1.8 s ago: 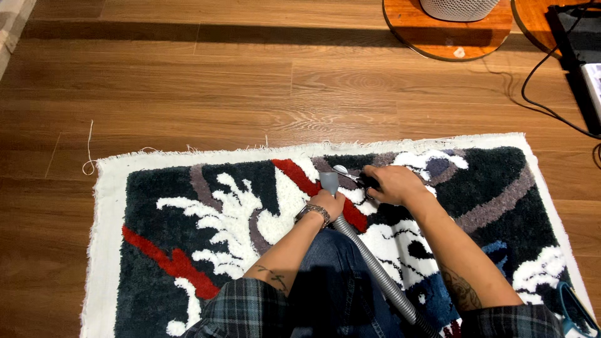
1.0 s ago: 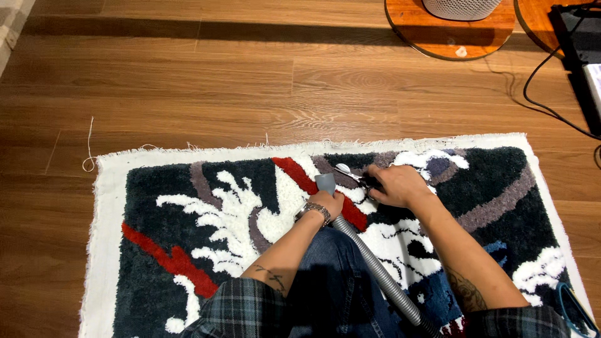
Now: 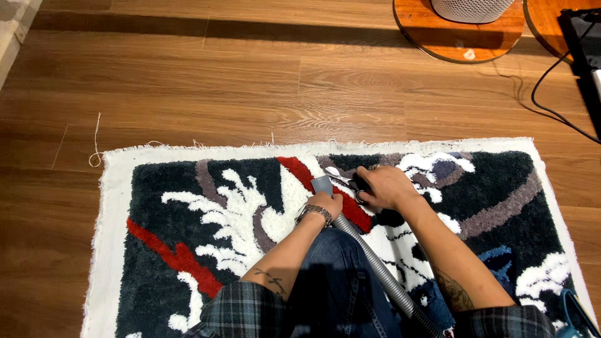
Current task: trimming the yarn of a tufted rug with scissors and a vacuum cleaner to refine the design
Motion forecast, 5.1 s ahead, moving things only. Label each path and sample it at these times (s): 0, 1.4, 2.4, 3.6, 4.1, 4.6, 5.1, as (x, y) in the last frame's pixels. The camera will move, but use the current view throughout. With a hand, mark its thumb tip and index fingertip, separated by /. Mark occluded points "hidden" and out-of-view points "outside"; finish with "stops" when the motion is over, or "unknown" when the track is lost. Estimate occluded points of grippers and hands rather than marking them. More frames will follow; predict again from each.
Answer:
black-handled metal scissors: (355, 186) (348, 186) (350, 190) (373, 199) (387, 198) (361, 194) (361, 193)
red handheld vacuum cleaner with grey hose: (375, 264) (382, 278) (388, 286) (363, 295) (346, 287) (347, 281) (344, 288)
left hand: (338, 197)/(330, 208) (332, 206)/(319, 211) (332, 207)/(315, 208) (344, 211)/(328, 206) (343, 212)/(324, 208) (344, 208)/(327, 203) (335, 219)/(310, 211)
right hand: (362, 196)/(364, 178) (359, 198)/(358, 178) (361, 200)/(358, 181) (384, 211)/(384, 198) (396, 214)/(397, 195) (367, 205)/(370, 190) (365, 206)/(369, 190)

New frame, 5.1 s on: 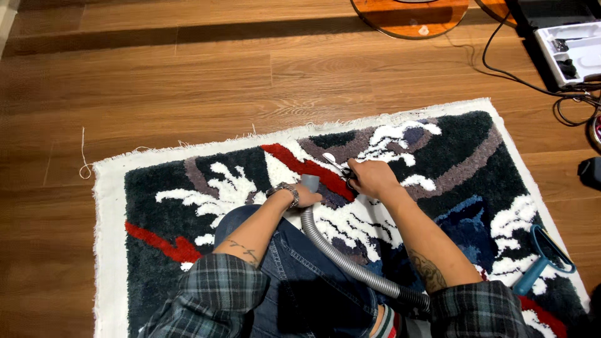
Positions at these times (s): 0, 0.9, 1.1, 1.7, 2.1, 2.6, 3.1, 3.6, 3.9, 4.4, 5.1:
black-handled metal scissors: (347, 173) (366, 211) (376, 205) (422, 188) (432, 184) (418, 180) (403, 161) (399, 155) (397, 160) (392, 160) (423, 160)
red handheld vacuum cleaner with grey hose: (344, 262) (351, 271) (356, 274) (386, 264) (387, 263) (374, 268) (373, 264) (376, 259) (377, 259) (376, 258) (393, 269)
left hand: (326, 199)/(302, 197) (334, 205)/(311, 200) (341, 210)/(319, 202) (375, 169)/(358, 175) (398, 176)/(372, 170) (385, 183)/(361, 179) (377, 181)/(358, 178) (377, 177)/(357, 177) (378, 174)/(359, 175) (377, 175)/(358, 176) (392, 184)/(385, 162)
right hand: (352, 183)/(354, 168) (373, 226)/(371, 204) (382, 219)/(387, 200) (422, 209)/(432, 197) (425, 206)/(439, 198) (417, 198)/(425, 187) (405, 183)/(406, 168) (402, 179)/(405, 162) (402, 181)/(407, 166) (396, 183)/(402, 169) (427, 178)/(427, 166)

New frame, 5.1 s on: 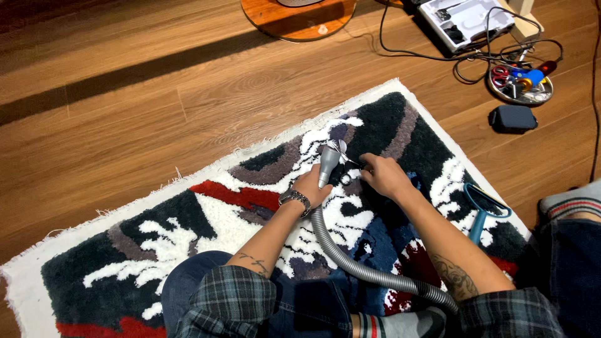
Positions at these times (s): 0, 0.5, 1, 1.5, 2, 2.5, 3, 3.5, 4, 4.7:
red handheld vacuum cleaner with grey hose: (357, 269) (372, 285) (385, 288) (434, 287) (451, 295) (536, 285) (464, 240) outside outside outside
left hand: (332, 187)/(321, 166) (339, 206)/(331, 196) (360, 216)/(347, 207) (399, 220)/(400, 195) (425, 196)/(431, 175) (433, 141)/(426, 116) (376, 167)/(374, 155) (426, 180)/(399, 196) (518, 219)/(505, 226) (547, 209)/(534, 215)
right hand: (363, 171)/(361, 158) outside outside outside outside (598, 331)/outside (529, 254)/(537, 279) outside outside outside

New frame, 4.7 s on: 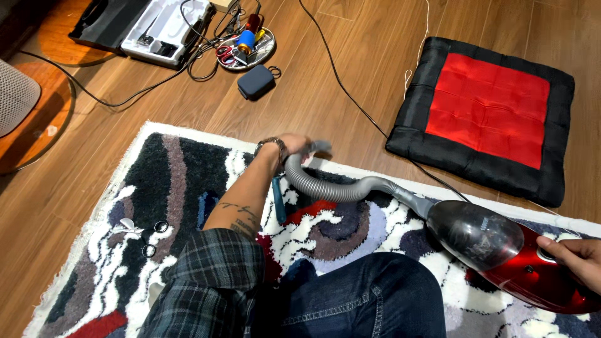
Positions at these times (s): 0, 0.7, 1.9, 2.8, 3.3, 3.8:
red handheld vacuum cleaner with grey hose: (465, 233) (469, 232) (371, 209) (361, 216) (362, 212) (357, 209)
left hand: (312, 143)/(316, 150) (320, 131)/(303, 143) (151, 183)/(145, 199) (178, 210)/(175, 225) (124, 198)/(122, 210) (161, 195)/(163, 204)
right hand: (540, 238)/(549, 272) (547, 241)/(555, 273) (447, 203)/(454, 227) (432, 192)/(442, 213) (438, 186)/(446, 205) (436, 182)/(459, 208)

